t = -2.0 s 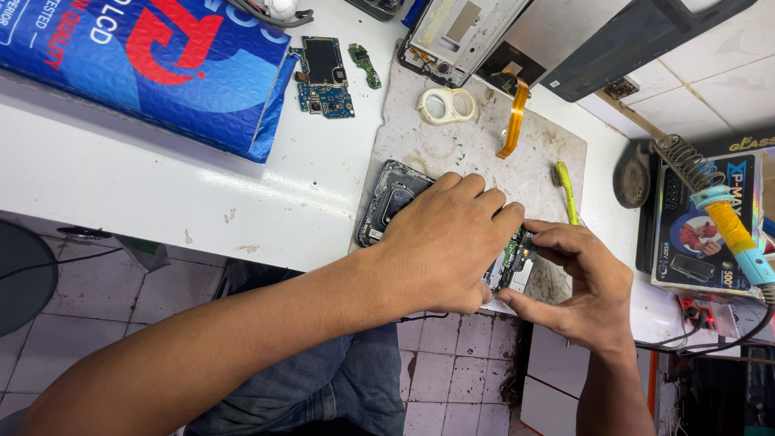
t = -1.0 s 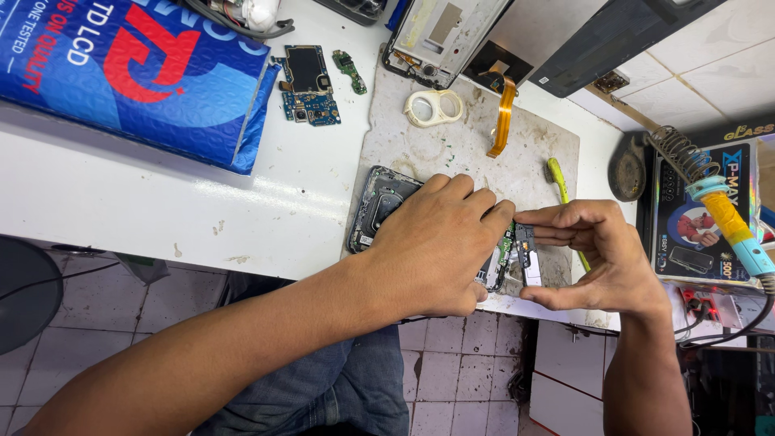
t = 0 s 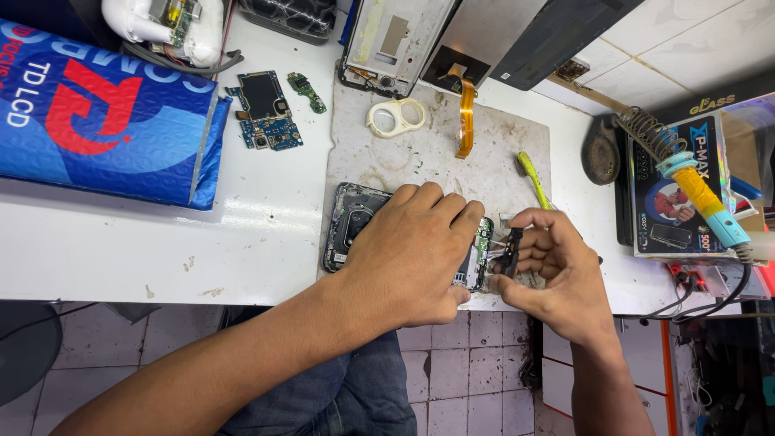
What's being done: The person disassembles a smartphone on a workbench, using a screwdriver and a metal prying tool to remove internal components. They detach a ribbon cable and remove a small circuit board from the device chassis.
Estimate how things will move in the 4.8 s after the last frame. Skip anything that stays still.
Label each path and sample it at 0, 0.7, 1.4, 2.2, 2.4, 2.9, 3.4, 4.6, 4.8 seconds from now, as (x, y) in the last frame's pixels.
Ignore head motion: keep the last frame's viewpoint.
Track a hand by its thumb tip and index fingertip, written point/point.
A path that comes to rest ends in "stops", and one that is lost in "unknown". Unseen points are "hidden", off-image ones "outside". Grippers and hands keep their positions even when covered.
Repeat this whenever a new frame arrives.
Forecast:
black phone speaker module: (512, 253) (528, 265) (504, 273) (523, 298) (533, 287) (516, 288) (501, 256) (535, 152) (493, 180)
left hand: (455, 303)/(466, 210) (456, 303)/(469, 213) (508, 263)/(499, 258) (552, 304)/(543, 264) (562, 290)/(553, 275) (550, 288)/(541, 278) (517, 253)/(512, 245) (476, 267)/(480, 224) (471, 237)/(466, 182)
right hand: (496, 280)/(511, 225) (522, 290)/(530, 240) (518, 297)/(513, 249) (540, 304)/(554, 255) (542, 316)/(565, 285) (533, 285)/(542, 294) (589, 333)/(563, 349) (561, 175)/(566, 161) (529, 199)/(536, 175)

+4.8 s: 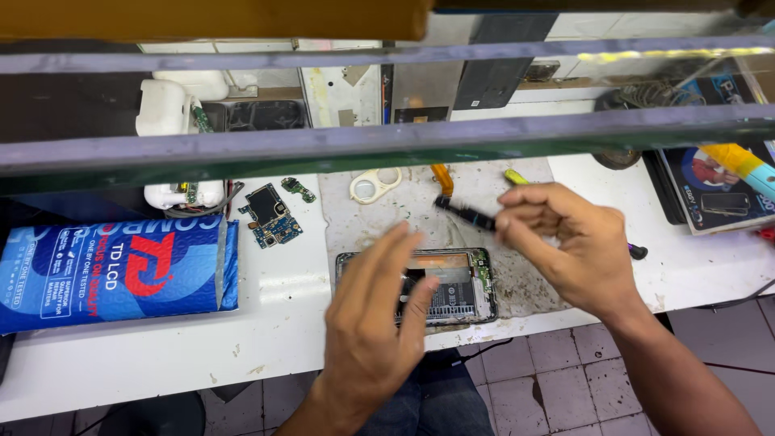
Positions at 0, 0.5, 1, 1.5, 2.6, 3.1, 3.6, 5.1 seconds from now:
black phone speaker module: (467, 214) (405, 225) (408, 220) (398, 210) (415, 203) (369, 225) (355, 229) (355, 229)
left hand: (440, 282)/(419, 238) (389, 261)/(399, 240) (389, 257)/(394, 251) (383, 238)/(384, 230) (392, 233)/(386, 224) (344, 227)/(330, 244) (489, 348)/(467, 276) (476, 337)/(458, 275)
right hand: (505, 222)/(503, 198) (480, 239)/(480, 220) (488, 242)/(490, 226) (491, 243)/(492, 229) (509, 232)/(511, 222) (500, 241)/(498, 225) (508, 288)/(491, 282) (557, 258)/(558, 268)

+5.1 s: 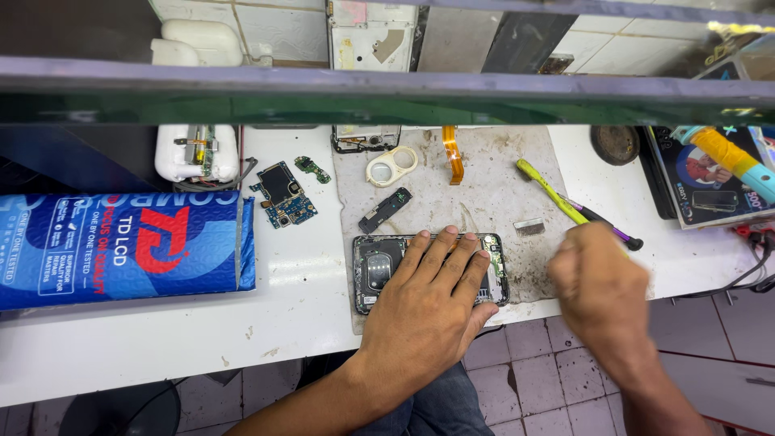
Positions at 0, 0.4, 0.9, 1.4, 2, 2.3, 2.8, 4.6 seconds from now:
phone display panel with orange flex cable: (455, 51) (455, 51) (455, 51) (455, 51) (455, 51) (445, 59) (487, 133) hidden
left hand: (497, 313)/(479, 255) (496, 312)/(480, 255) (495, 311)/(480, 255) (492, 308)/(478, 250) (494, 309)/(480, 251) (497, 308)/(483, 246) (451, 271)/(386, 157) unknown
right hand: (569, 242)/(569, 251) (530, 251)/(529, 232) (504, 275)/(513, 277) (523, 260)/(521, 268) (540, 283)/(536, 258) (478, 83)/(482, 72) (520, 138)/(518, 143) unknown

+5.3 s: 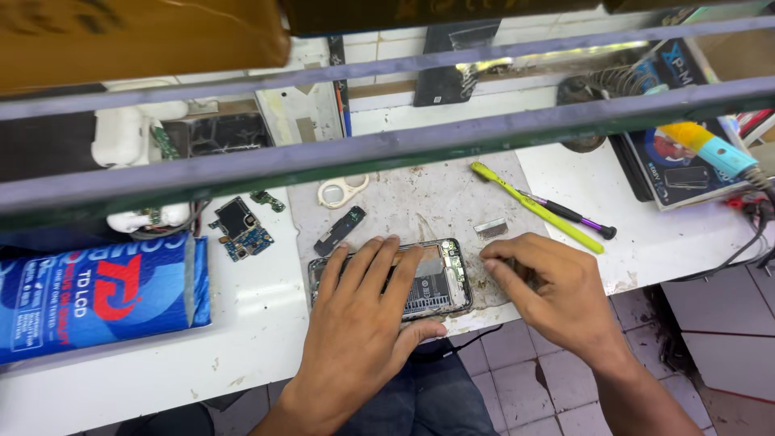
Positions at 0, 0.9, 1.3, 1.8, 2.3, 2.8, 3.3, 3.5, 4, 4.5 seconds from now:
left hand: (443, 331)/(415, 249) (422, 323)/(413, 246) (414, 321)/(408, 249) (405, 319)/(395, 251) (404, 320)/(390, 253) (405, 326)/(389, 256) (407, 326)/(388, 258) (406, 325)/(387, 257) (403, 323)/(383, 256) (401, 327)/(390, 258)
right hand: (492, 267)/(487, 253) (454, 313)/(455, 296) (438, 317)/(432, 301) (436, 307)/(430, 293) (443, 305)/(418, 297) (457, 309)/(441, 306) (429, 332)/(422, 313) (434, 327)/(436, 307) (469, 319)/(470, 309) (495, 400)/(503, 382)

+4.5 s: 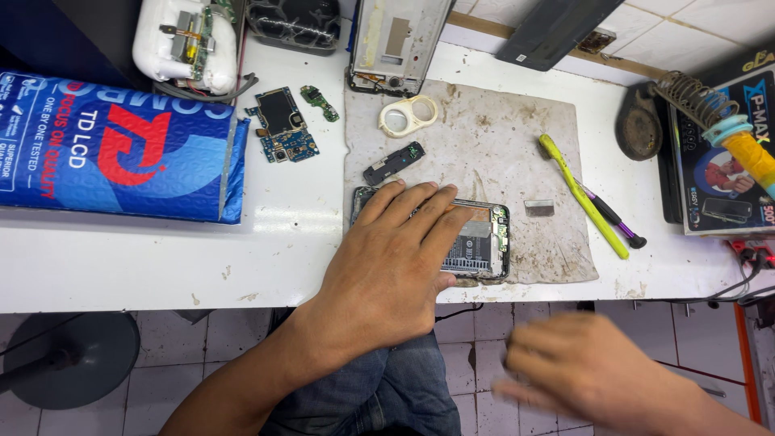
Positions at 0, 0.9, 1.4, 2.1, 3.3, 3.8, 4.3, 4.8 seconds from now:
right hand: (511, 377)/(527, 362) (524, 325)/(542, 314) (503, 297)/(496, 272) (530, 320)/(535, 309) (547, 301)/(540, 294) (496, 297)/(494, 271) (490, 288)/(496, 270) (502, 287)/(506, 271)

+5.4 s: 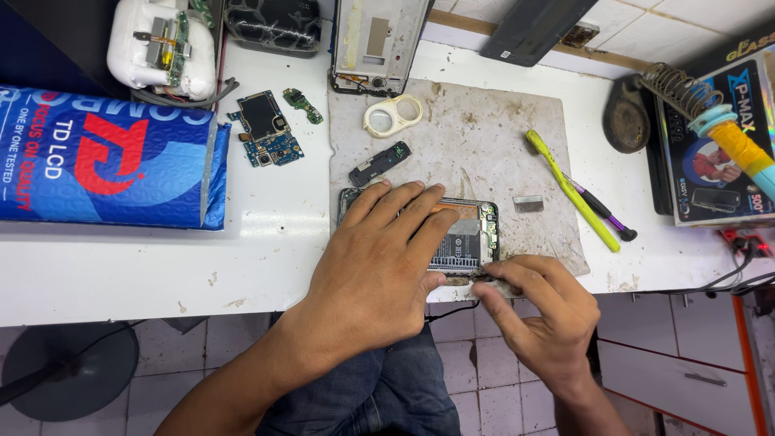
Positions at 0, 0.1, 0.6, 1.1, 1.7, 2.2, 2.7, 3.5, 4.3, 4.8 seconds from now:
opened smartphone chassis: (419, 233) (419, 233) (426, 232) (446, 225) (461, 224) (437, 233) (436, 233) (451, 239) (442, 240) (442, 240)
left hand: (441, 284)/(450, 210) (444, 284)/(453, 211) (447, 277)/(468, 210) (474, 266)/(469, 196) (495, 260)/(468, 202) (463, 282)/(470, 210) (459, 284)/(463, 213) (493, 254)/(499, 222) (481, 240)/(498, 226) (482, 245)/(496, 222)
right hand: (473, 283)/(489, 262) (465, 282)/(486, 259) (499, 282)/(513, 267) (506, 269)/(525, 252) (479, 412)/(461, 317) (497, 319)/(501, 307) (514, 270)/(520, 255) (541, 220)/(549, 201) (539, 229)/(550, 204) (536, 228)/(548, 206)

